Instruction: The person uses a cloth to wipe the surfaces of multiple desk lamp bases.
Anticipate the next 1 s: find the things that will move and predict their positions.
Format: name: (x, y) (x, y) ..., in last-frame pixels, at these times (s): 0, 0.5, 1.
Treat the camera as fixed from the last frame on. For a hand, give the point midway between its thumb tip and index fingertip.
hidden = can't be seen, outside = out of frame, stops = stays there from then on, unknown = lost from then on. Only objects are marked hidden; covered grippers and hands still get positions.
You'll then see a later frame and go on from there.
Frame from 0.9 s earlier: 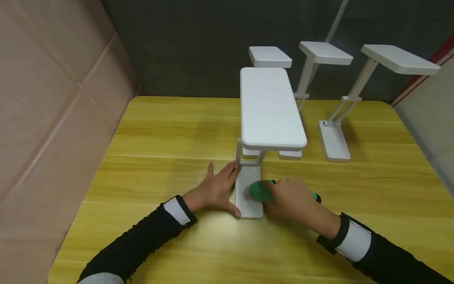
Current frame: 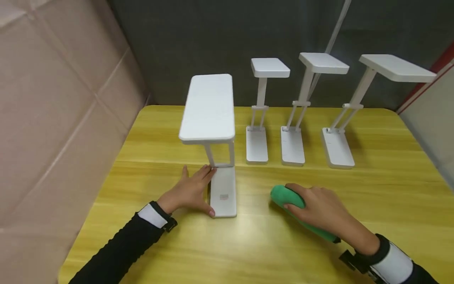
white folding desk lamp: (219, 147) (212, 120) (216, 100)
green cleaning cloth pad: (304, 213) (328, 221) (359, 222)
left hand: (217, 191) (211, 164) (215, 146)
right hand: (287, 198) (313, 204) (353, 201)

